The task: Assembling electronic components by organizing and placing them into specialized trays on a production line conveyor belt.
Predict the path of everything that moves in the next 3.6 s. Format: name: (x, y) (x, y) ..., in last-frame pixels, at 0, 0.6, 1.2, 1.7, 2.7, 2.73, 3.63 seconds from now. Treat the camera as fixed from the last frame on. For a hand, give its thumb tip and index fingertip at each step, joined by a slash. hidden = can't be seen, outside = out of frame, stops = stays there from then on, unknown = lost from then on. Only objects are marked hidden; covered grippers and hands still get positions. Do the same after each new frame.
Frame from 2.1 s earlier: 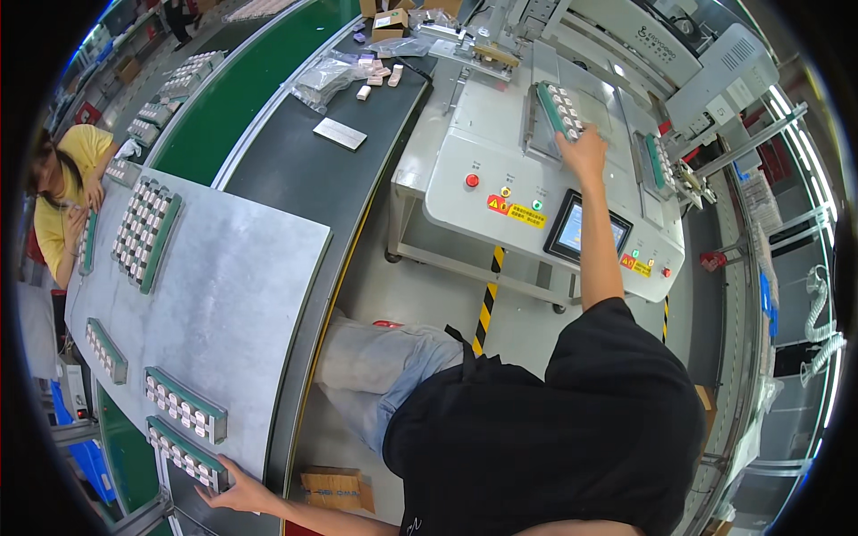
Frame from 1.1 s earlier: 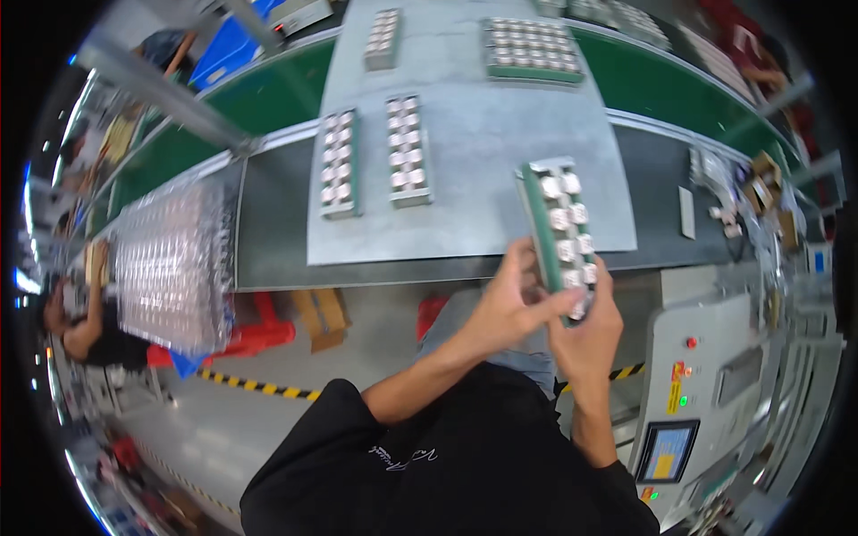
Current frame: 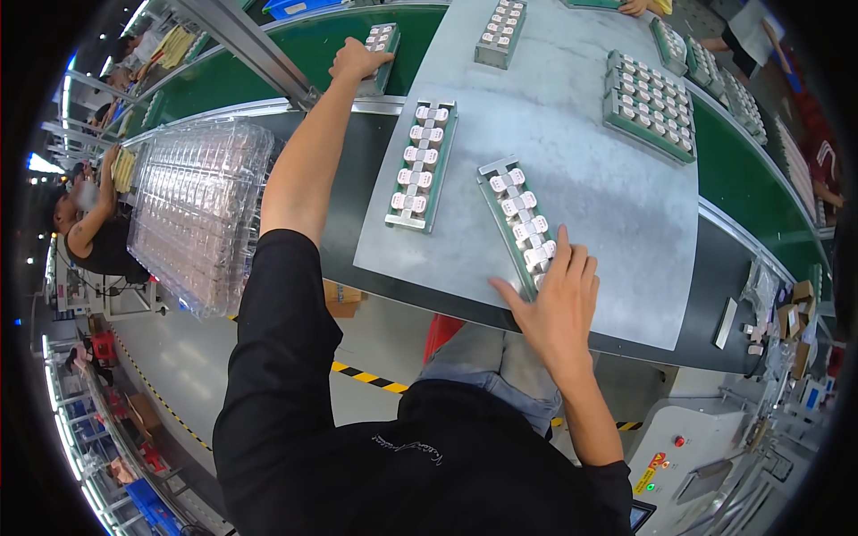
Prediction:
green tray of white components: (378, 56) (370, 44) (313, 40) stops
green tray of white components: (520, 225) (513, 275) (707, 474) (711, 486) stops
left hand: (394, 58)/(356, 54) (385, 75)/(341, 48) (342, 42)/(308, 37) (342, 72)/(341, 67) (344, 71)/(341, 68) (343, 71)/(340, 68) (349, 65)/(348, 63)
right hand: (511, 283)/(562, 232) (528, 324)/(557, 292) (669, 483)/(670, 480) (693, 478)/(683, 494) (688, 480)/(701, 508) (681, 480)/(697, 508) (616, 441)/(625, 443)

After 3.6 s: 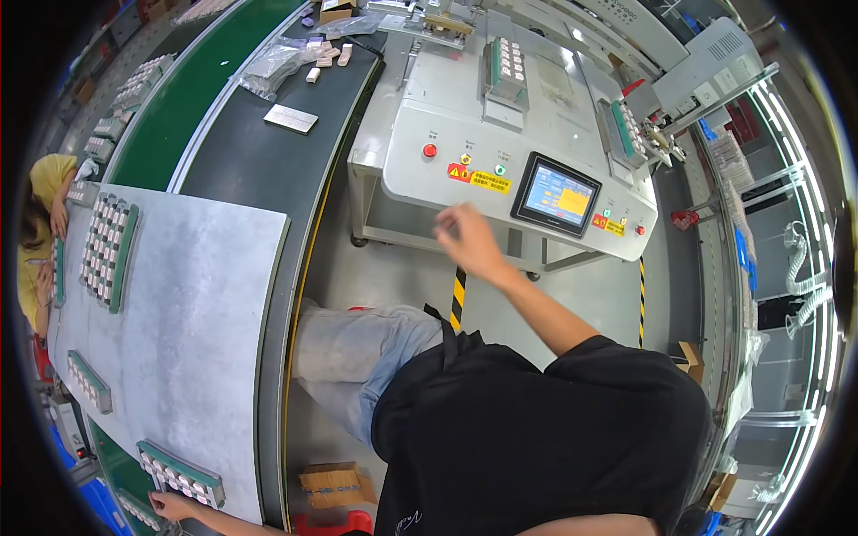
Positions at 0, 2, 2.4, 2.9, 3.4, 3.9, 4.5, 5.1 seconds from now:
green tray of white components: (88, 381) (106, 373) (158, 420) (173, 430) stops
left hand: (149, 493)/(149, 492) (136, 366)/(128, 397) (204, 416)/(182, 449) (221, 418)/(200, 459) unknown
right hand: (436, 233)/(441, 219) (349, 360)/(337, 309) (348, 360)/(335, 307) (348, 360)/(334, 309) (361, 347)/(320, 305) unknown

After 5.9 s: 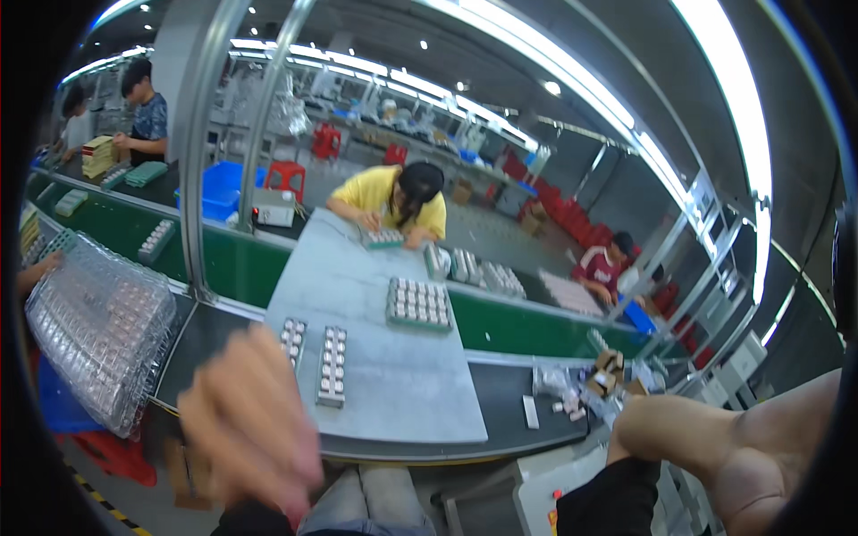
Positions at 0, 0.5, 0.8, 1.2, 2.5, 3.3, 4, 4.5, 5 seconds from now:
green tray of white components: hidden hidden hidden hidden outside outside outside (659, 535) (425, 377)
left hand: (245, 466)/(281, 457) (238, 294)/(244, 301) (251, 299)/(254, 306) (229, 295)/(236, 298) (239, 291)/(241, 292) (243, 292)/(239, 292) (235, 303)/(238, 305) (295, 302)/(302, 310) (441, 432)/(422, 401)

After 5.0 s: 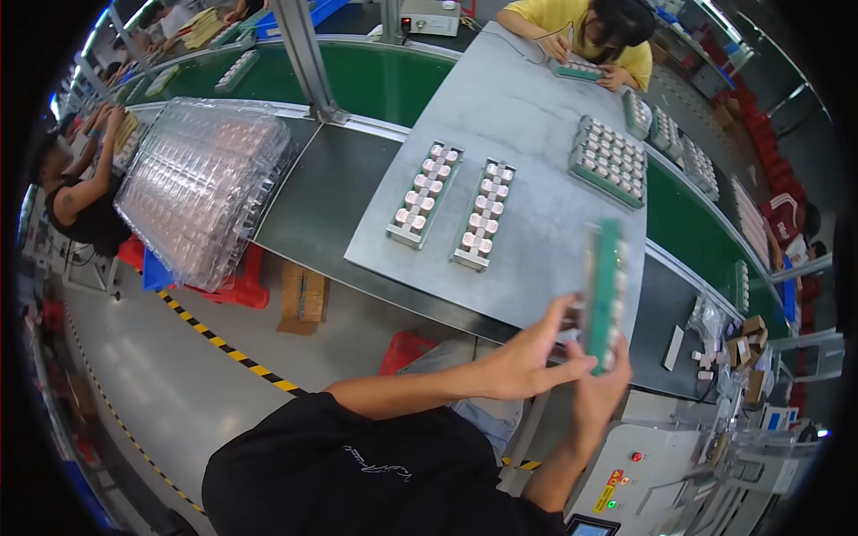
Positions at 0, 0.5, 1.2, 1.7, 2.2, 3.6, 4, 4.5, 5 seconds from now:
green tray of white components: (484, 213) (484, 213) (484, 214) (485, 201) (486, 276) outside outside outside outside
green tray of white components: (603, 295) (400, 137) (396, 90) (371, 94) stops
left hand: (583, 367)/(579, 304) (429, 164)/(394, 134) (401, 105)/(374, 88) (352, 133)/(345, 125) (348, 141)/(346, 136) (329, 119)/(324, 118) (335, 122)/(324, 119) (331, 121)/(321, 117) (334, 125)/(325, 123)
right hand: (569, 343)/(599, 326) (449, 290)/(516, 238) (458, 269)/(519, 231) (465, 234)/(508, 213) (480, 325)/(513, 282) outside outside outside outside

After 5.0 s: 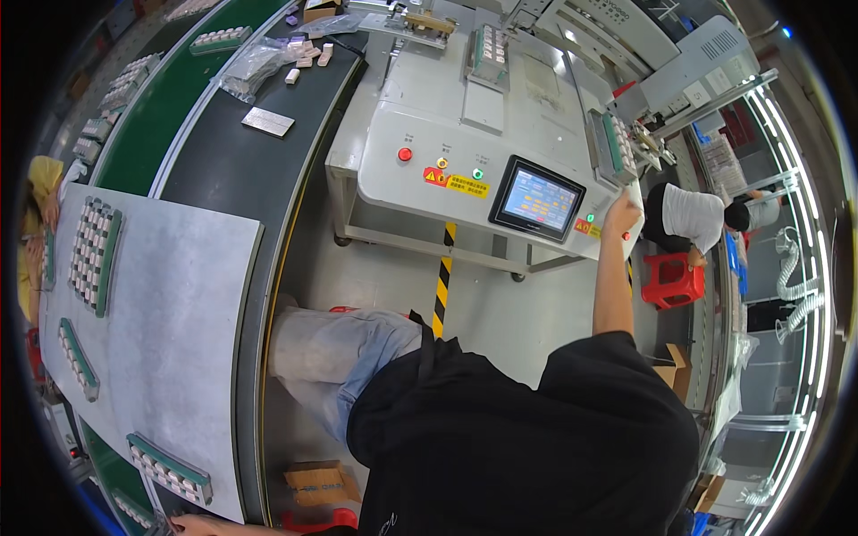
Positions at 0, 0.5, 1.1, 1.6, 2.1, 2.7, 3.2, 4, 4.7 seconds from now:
left hand: (167, 513)/(169, 518) (168, 517)/(169, 520) (167, 515)/(169, 520) (140, 478)/(137, 475) (146, 491)/(143, 486) (148, 488)/(145, 484) (150, 492)/(147, 487) (151, 479)/(150, 474) (127, 482)/(126, 478)
right hand: (623, 186)/(630, 203) (588, 218)/(595, 227) (590, 220)/(588, 227) (371, 307)/(373, 298) (317, 373)/(303, 321) (317, 371)/(305, 321) (318, 372)/(302, 323) (324, 361)/(309, 314) (184, 162)/(188, 153)

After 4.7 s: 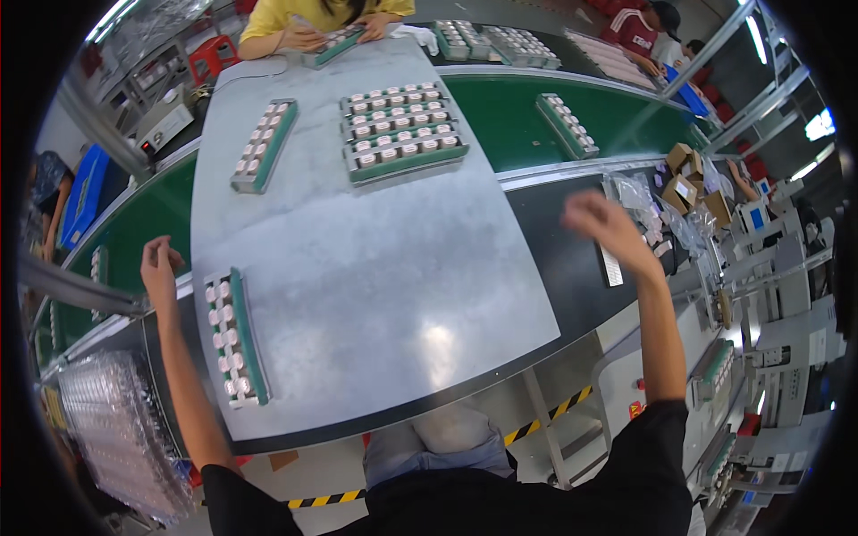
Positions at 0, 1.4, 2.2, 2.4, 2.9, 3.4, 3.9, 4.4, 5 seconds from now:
green tray of white components: (236, 336) (236, 336) (236, 336) (236, 336) (236, 337) (231, 332) (223, 318) stops
green tray of white components: (264, 145) (277, 151) (313, 320) (299, 351) (289, 348) (251, 335) (246, 322) stops
green tray of white components: (567, 126) (468, 211) (408, 179) (412, 190) stops
left hand: (164, 241)/(167, 238) (290, 176)/(248, 141) (339, 342)/(269, 306) (317, 379)/(266, 359) (287, 400)/(207, 349) (277, 385)/(202, 336) (268, 374)/(199, 330) (264, 369)/(190, 329) (268, 372)/(195, 325)
right hand: (569, 219)/(567, 208) (480, 233)/(464, 182) (416, 202)/(400, 153) (391, 264)/(378, 207) (329, 391)/(312, 305) (289, 374)/(271, 285) (281, 368)/(265, 279) stops

